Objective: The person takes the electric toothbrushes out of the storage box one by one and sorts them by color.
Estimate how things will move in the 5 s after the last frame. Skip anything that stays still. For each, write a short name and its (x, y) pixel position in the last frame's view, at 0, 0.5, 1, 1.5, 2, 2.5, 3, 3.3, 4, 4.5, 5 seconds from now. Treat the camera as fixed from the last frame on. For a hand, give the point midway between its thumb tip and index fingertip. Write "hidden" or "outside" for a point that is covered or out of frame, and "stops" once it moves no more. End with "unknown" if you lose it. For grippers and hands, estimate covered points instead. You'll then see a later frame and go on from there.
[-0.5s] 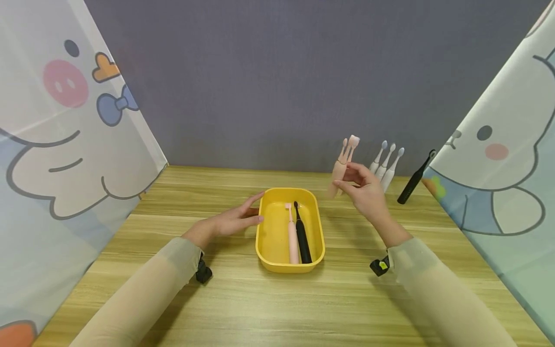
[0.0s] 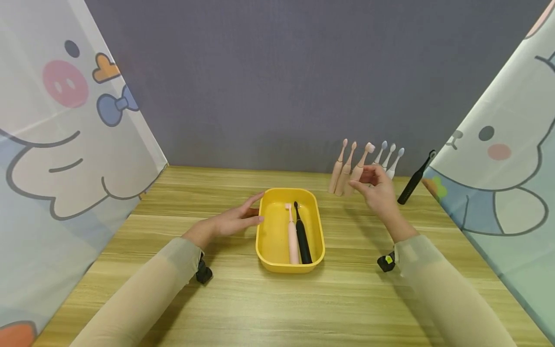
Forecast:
right hand: (358, 175) (359, 177) (357, 178) (356, 178) (355, 177) (353, 177) (352, 177) (355, 177) (365, 184) (352, 192) (323, 199)

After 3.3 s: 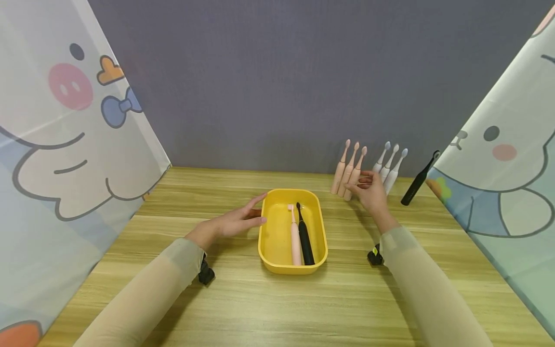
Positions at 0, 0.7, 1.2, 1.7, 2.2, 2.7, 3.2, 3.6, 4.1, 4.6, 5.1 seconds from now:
pink electric toothbrush: (295, 235) (295, 235) (295, 235) (295, 235) (295, 235) (295, 235) (295, 235) (295, 236) (295, 234) (293, 230) (295, 219)
right hand: (358, 178) (368, 185) (355, 193) (326, 200) (295, 204) (289, 215) (289, 221) (287, 225) (288, 226) (285, 215) (289, 203)

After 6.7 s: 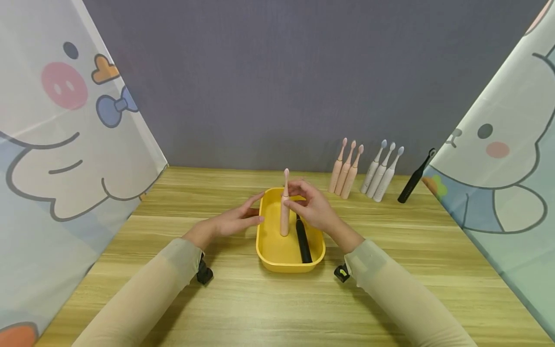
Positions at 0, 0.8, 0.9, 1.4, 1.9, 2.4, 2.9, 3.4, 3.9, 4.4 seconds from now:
pink electric toothbrush: (285, 204) (286, 205) (286, 206) (284, 205) (289, 197) (311, 178) (337, 178) (355, 185) (364, 186) (362, 180)
right hand: (283, 195) (283, 208) (283, 209) (283, 212) (287, 202) (311, 183) (338, 181) (356, 187) (367, 187) (366, 183)

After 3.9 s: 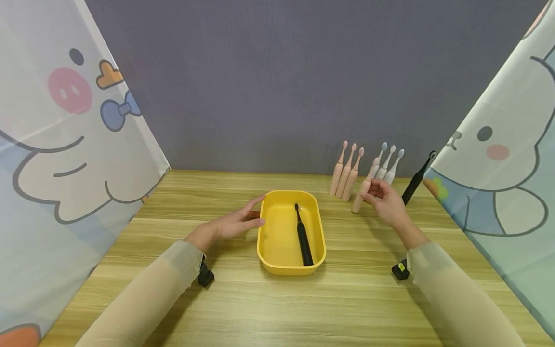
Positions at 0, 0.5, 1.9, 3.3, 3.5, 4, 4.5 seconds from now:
right hand: (368, 189) (367, 185) (365, 182) (368, 191) (360, 197) (327, 205) (302, 217)

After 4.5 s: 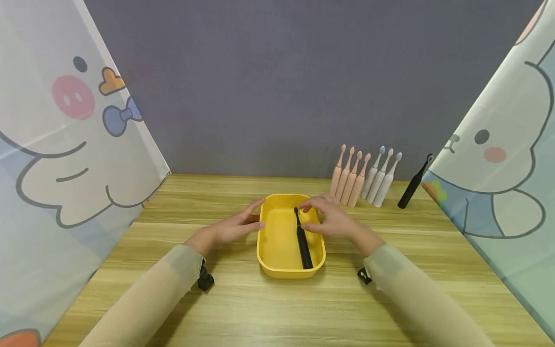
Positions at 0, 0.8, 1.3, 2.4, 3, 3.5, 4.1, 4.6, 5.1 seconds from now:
black electric toothbrush: (302, 238) (302, 238) (302, 237) (300, 231) (299, 215) (297, 207) stops
right hand: (301, 220) (294, 231) (295, 235) (293, 222) (294, 205) (293, 200) (295, 206) (298, 207) (296, 212)

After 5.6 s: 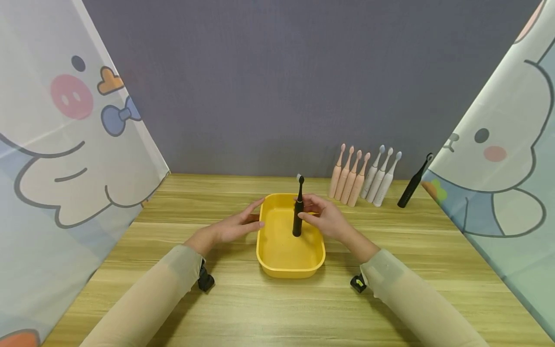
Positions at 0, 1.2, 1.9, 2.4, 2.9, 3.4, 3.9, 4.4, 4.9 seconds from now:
black electric toothbrush: (298, 207) (314, 189) (348, 196) (384, 202) (416, 197) (429, 188) stops
right hand: (297, 210) (312, 194) (349, 200) (387, 206) (421, 197) (435, 188) stops

